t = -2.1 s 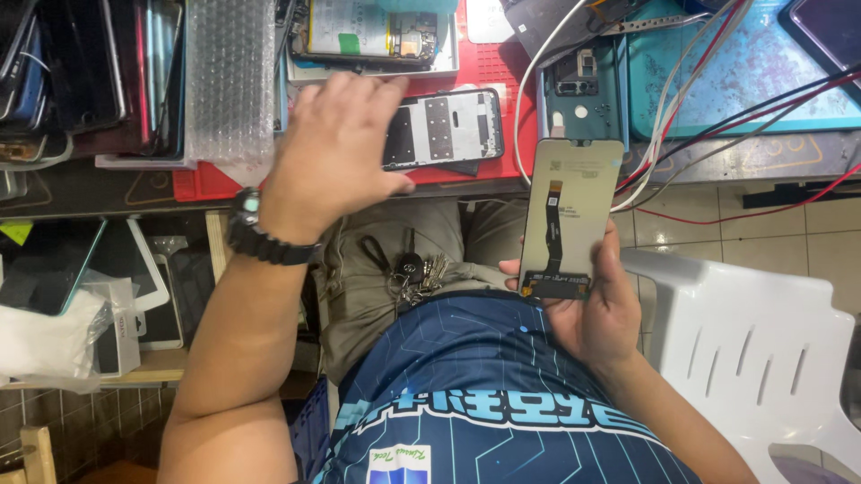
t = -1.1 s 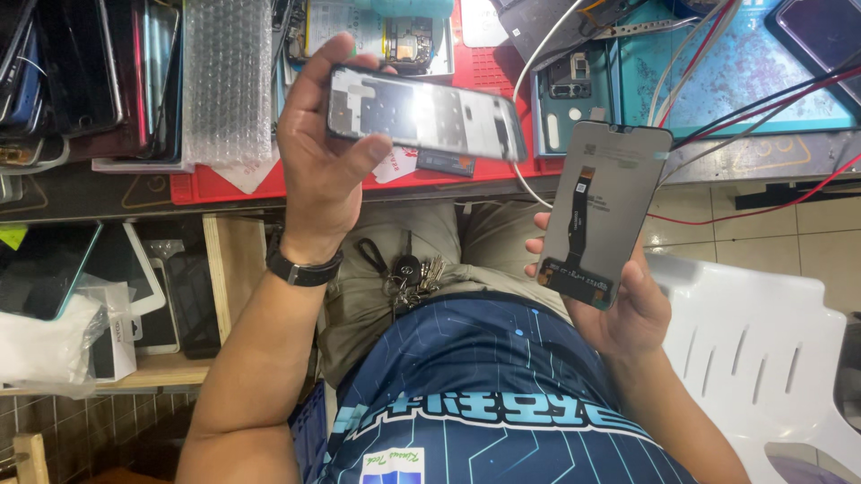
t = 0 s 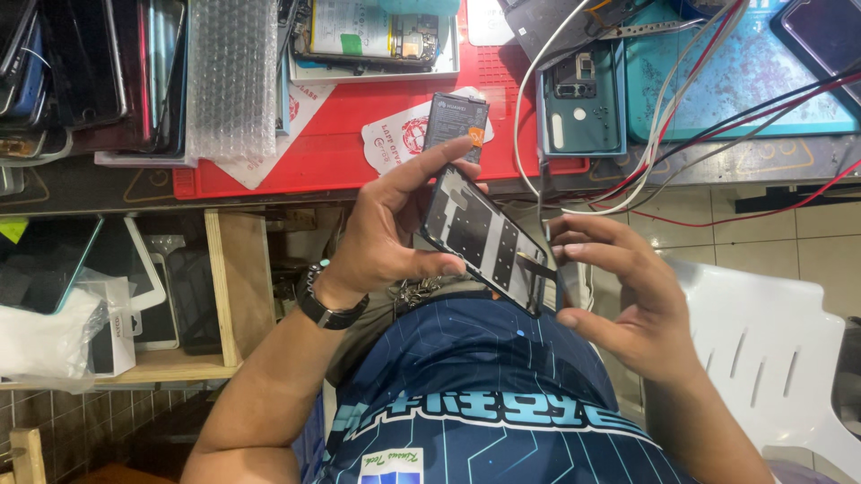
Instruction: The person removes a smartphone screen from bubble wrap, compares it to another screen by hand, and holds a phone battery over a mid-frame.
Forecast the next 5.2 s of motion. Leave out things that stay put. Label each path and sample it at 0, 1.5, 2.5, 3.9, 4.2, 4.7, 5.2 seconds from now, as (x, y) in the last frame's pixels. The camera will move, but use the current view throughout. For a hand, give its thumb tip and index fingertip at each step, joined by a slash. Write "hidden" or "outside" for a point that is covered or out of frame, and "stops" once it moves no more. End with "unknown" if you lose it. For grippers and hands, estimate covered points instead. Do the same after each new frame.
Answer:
replacement phone screen with flex cable: (560, 255) (506, 259) (511, 261) (503, 257) (502, 255) (498, 262) (499, 264)
phone mid-frame with circuit board: (484, 239) (501, 266) (508, 267) hidden hidden hidden hidden
left hand: (461, 274)/(464, 142) (475, 251)/(472, 195) (464, 246)/(461, 213) (423, 218)/(443, 201) (420, 217)/(439, 200) (423, 218)/(437, 201) (425, 222)/(444, 212)
right hand: (555, 318)/(568, 252) (514, 301)/(519, 266) (566, 282)/(570, 259) (608, 255)/(562, 237) (582, 289)/(569, 243) (576, 303)/(564, 249) (577, 301)/(566, 251)

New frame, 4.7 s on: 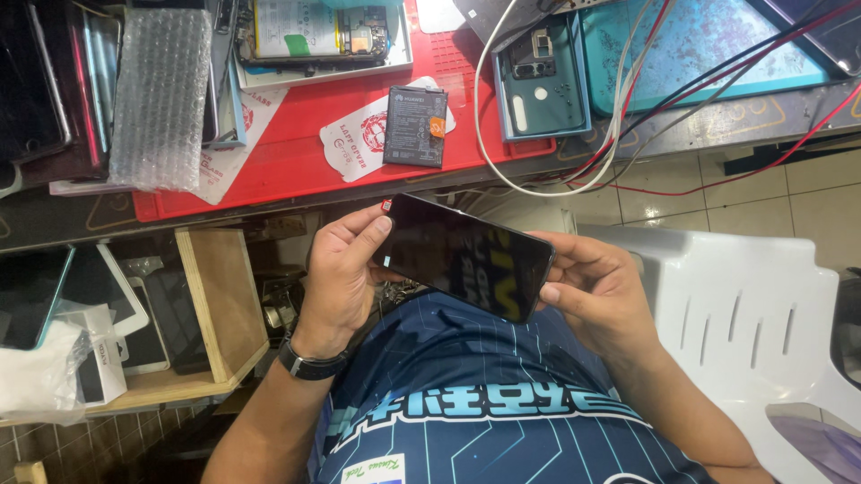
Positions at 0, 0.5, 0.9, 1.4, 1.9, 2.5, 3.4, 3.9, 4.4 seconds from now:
replacement phone screen with flex cable: (464, 257) (466, 259) (464, 251) (461, 254) (460, 256) (426, 253) (432, 236) (435, 236) (443, 242)
left hand: (385, 220)/(399, 200) (389, 223)/(409, 211) (371, 220)/(396, 203) (378, 264)/(398, 212) (381, 268)/(396, 211) (377, 219)/(385, 166) (394, 205)/(395, 157) (396, 209)/(395, 158) (398, 202)/(405, 159)
right hand: (545, 291)/(529, 237) (545, 289)/(532, 239) (542, 279)/(529, 234) (533, 274)/(523, 235) (533, 278)/(525, 239) (499, 291)/(474, 250) (468, 288)/(464, 250) (469, 291)/(466, 251) (494, 277)/(476, 255)

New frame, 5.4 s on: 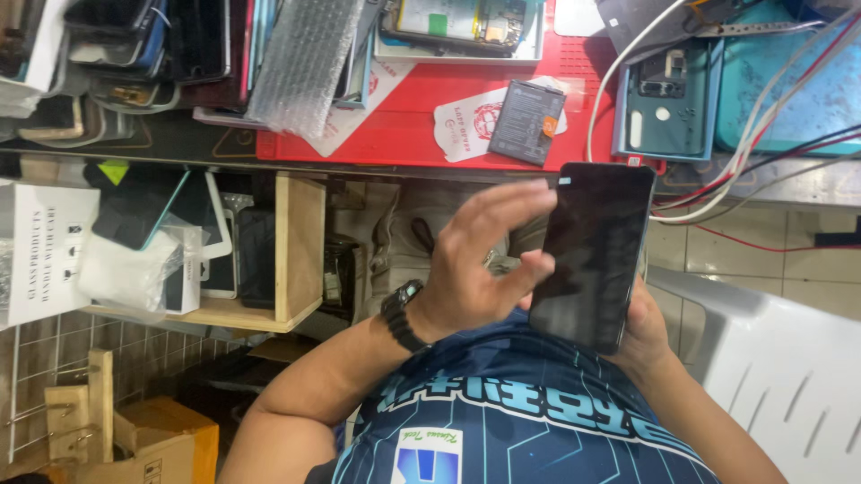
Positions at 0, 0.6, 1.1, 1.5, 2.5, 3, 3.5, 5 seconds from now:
replacement phone screen with flex cable: (592, 255) (614, 240) (615, 243) (616, 247) (615, 258) (623, 255) (626, 249) (605, 267)
left hand: (554, 262)/(549, 198) (600, 329)/(602, 292) (606, 328)/(609, 299) (606, 341)/(606, 304) (602, 350)/(602, 342) (599, 344)/(601, 346) (587, 326)/(568, 327) (559, 260)/(564, 243)
right hand: (639, 310)/(564, 241) (676, 275)/(598, 249) (673, 276)/(596, 251) (672, 278)/(599, 254) (675, 295)/(586, 259) (675, 299)/(586, 250) (635, 307)/(617, 232) (610, 301)/(609, 242)

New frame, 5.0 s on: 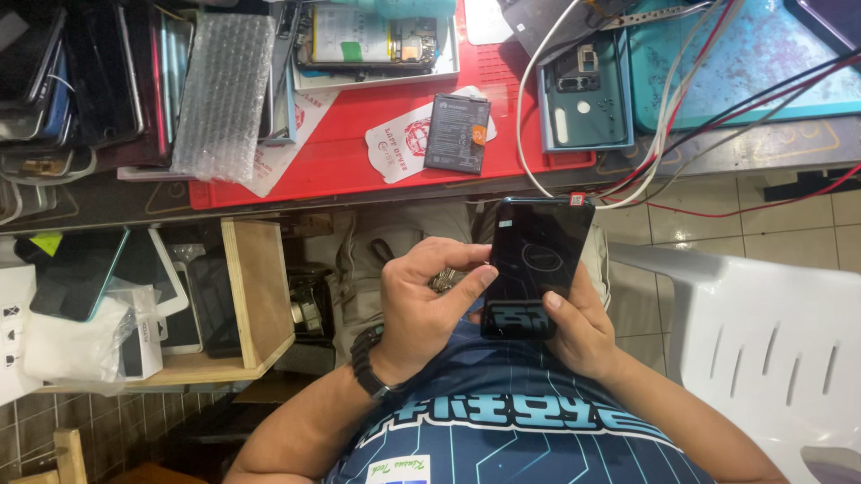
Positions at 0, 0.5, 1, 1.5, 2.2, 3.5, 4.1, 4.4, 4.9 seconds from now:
replacement phone screen with flex cable: (535, 269) (517, 266) hidden hidden hidden hidden hidden hidden hidden
phone mid-frame with circuit board: hidden hidden (577, 268) (560, 267) (527, 266) (532, 263) (533, 264) (509, 300) (469, 270)
left hand: (486, 272)/(489, 255) (498, 282)/(491, 255) (569, 319)/(569, 292) (533, 295)/(502, 238) (500, 246)/(499, 233) (517, 275)/(480, 209) (500, 280)/(486, 218) (488, 325)/(507, 260) (466, 312)/(463, 214)
right hand: (549, 299)/(541, 242) (533, 301)/(531, 243) (610, 275)/(525, 262) (617, 281)/(519, 263) (563, 267)/(520, 260) (522, 284)/(521, 248) (551, 264)/(534, 234) (529, 301)/(526, 229) (478, 344)/(489, 289)

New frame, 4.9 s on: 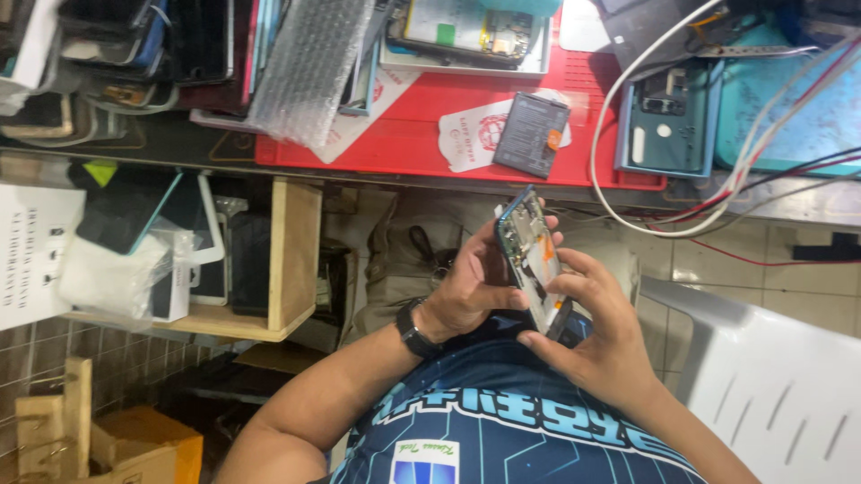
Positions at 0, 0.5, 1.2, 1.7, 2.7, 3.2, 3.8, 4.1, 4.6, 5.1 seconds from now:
replacement phone screen with flex cable: hidden (524, 268) (517, 239) (480, 246) (498, 260) (503, 262) (506, 262) stops
phone mid-frame with circuit board: (535, 262) (544, 258) (596, 120) (535, 136) stops
left hand: (525, 304)/(534, 206) (534, 304)/(534, 203) (482, 232)/(529, 202) (477, 270)/(489, 213) (490, 282)/(511, 226) (494, 283)/(518, 228) (498, 284)/(518, 228) (500, 285)/(519, 232) (502, 284)/(525, 239) (502, 287)/(526, 238)
right hand: (524, 338)/(550, 285) (536, 329)/(563, 293) (585, 193)/(663, 137) (559, 193)/(580, 134) (555, 218)/(588, 161) (548, 242)/(577, 188) (549, 242)/(574, 192) (549, 242)/(573, 195) (555, 250)/(567, 204) (557, 252)/(566, 207)

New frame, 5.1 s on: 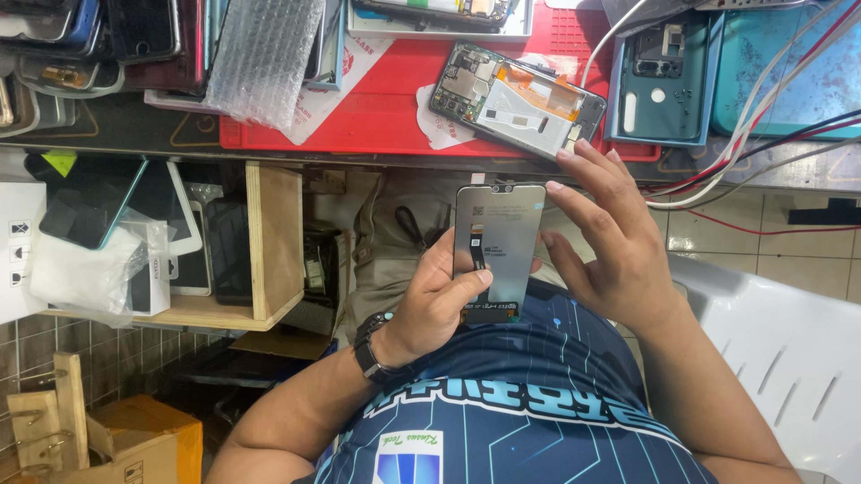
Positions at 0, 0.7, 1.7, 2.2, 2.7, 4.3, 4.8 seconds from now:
right hand: (544, 233)/(551, 186) (546, 234)/(549, 187) (547, 234)/(548, 188) (546, 234)/(547, 188) (544, 235)/(545, 189) outside unknown

